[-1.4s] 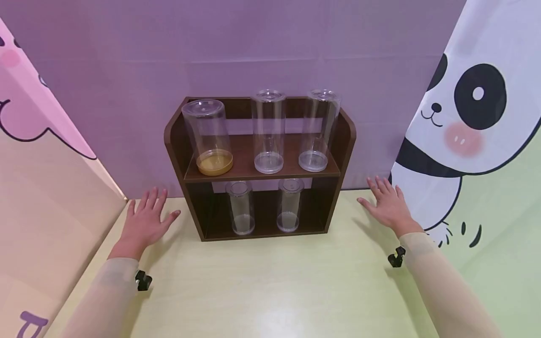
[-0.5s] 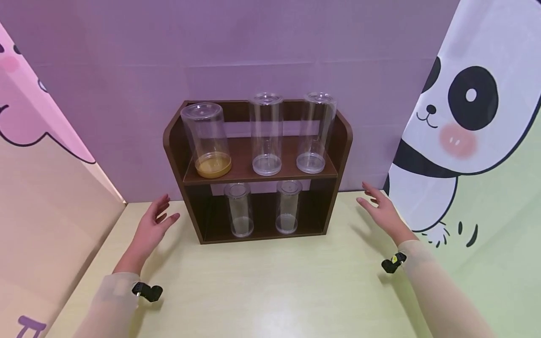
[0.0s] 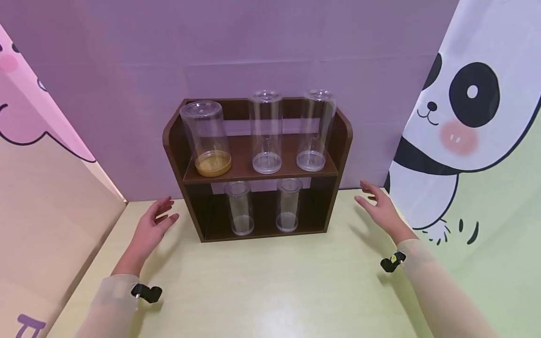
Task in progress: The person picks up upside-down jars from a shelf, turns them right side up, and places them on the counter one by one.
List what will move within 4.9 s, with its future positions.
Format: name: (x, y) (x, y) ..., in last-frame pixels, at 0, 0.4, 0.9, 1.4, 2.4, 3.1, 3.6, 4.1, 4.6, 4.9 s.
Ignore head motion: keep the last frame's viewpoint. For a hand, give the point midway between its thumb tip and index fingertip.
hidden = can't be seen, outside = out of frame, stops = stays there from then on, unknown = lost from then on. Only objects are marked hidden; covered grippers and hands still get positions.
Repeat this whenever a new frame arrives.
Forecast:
left hand: (170, 204) (172, 209) (174, 212) (176, 214) (181, 218) (196, 227) (215, 228) (223, 225) (226, 221) (230, 219)
right hand: (348, 189) (345, 191) (339, 194) (323, 195) stops

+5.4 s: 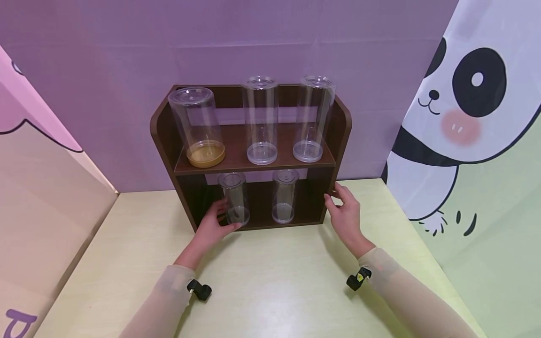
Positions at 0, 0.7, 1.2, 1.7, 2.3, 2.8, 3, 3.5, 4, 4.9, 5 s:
small clear plastic jar with lid: (235, 199) (235, 200) (239, 204) (242, 213) (249, 221) (252, 227) (257, 230) (264, 232) (266, 232) (265, 224) (265, 224)
left hand: (228, 210) (230, 209) (233, 215) (237, 223) (242, 233) (245, 238) (248, 240) (257, 241) (261, 240) (238, 232) (236, 230)
right hand: (317, 188) (317, 188) (317, 188) (317, 188) (317, 189) (287, 202) (263, 211) (255, 215) (257, 215) (281, 216) (283, 218)

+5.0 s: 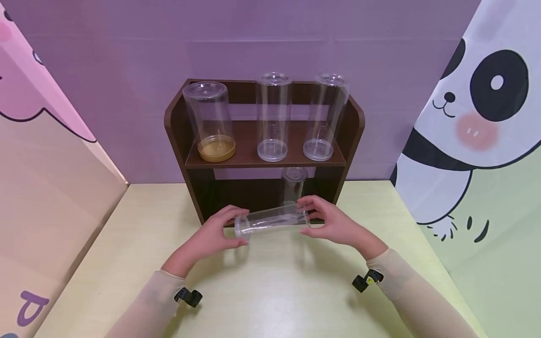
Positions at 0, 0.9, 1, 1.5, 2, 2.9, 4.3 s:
small clear plastic jar with lid: (272, 221) (271, 221) (270, 221) (267, 222) (265, 223) (266, 224) (254, 223)
left hand: (243, 226) (240, 216) (239, 214) (239, 206) (243, 201) (258, 201) (246, 202)
right hand: (290, 216) (290, 227) (288, 228) (278, 236) (269, 239) (259, 238) (327, 194)

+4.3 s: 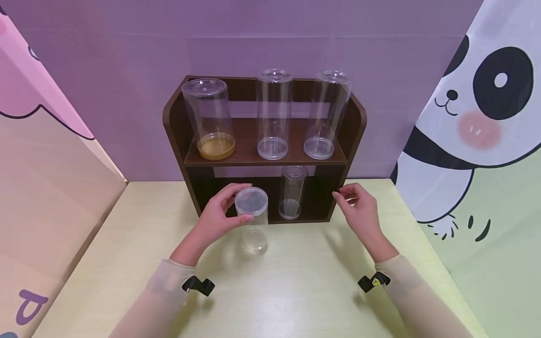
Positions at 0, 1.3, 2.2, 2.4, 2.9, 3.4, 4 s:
small clear plastic jar with lid: (254, 222) (228, 218) (215, 218) stops
left hand: (246, 201) (220, 198) (206, 200) (204, 200) (201, 200) (191, 191) (175, 170)
right hand: (328, 193) (330, 182) stops

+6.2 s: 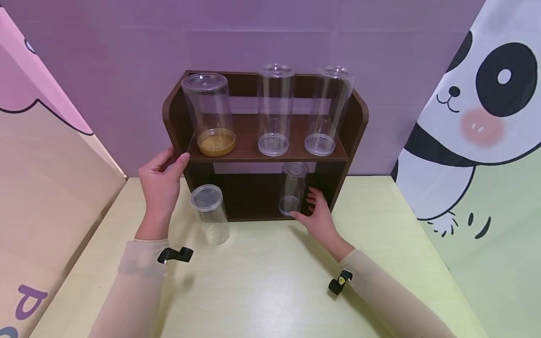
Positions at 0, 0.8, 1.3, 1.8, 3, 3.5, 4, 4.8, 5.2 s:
small clear plastic jar with lid: (292, 190) (293, 190) (289, 202) (284, 208) (280, 212) (291, 213) (288, 209) (283, 219) (280, 221)
left hand: (180, 149) (181, 150) (180, 150) (190, 159) (253, 204) (251, 218) (251, 222) (268, 237) (266, 239)
right hand: (293, 199) (284, 198) (281, 208) (277, 217) (287, 218) (306, 207) (310, 195) (280, 197) (277, 199)

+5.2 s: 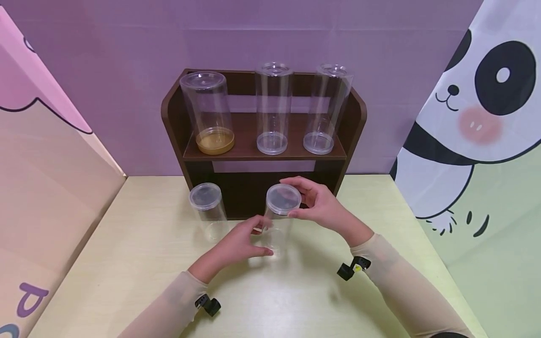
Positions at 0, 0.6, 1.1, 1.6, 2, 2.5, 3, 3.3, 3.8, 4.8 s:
small clear plastic jar with lid: (279, 220) (279, 222) (280, 222) (278, 222) (276, 221) (259, 215) (245, 213) (242, 212) stops
left hand: (265, 237) (248, 216) (182, 165) (174, 144) (178, 145) stops
right hand: (276, 198) (276, 199) (276, 200) (273, 201) (270, 199) (254, 194) (239, 193) (235, 193) stops

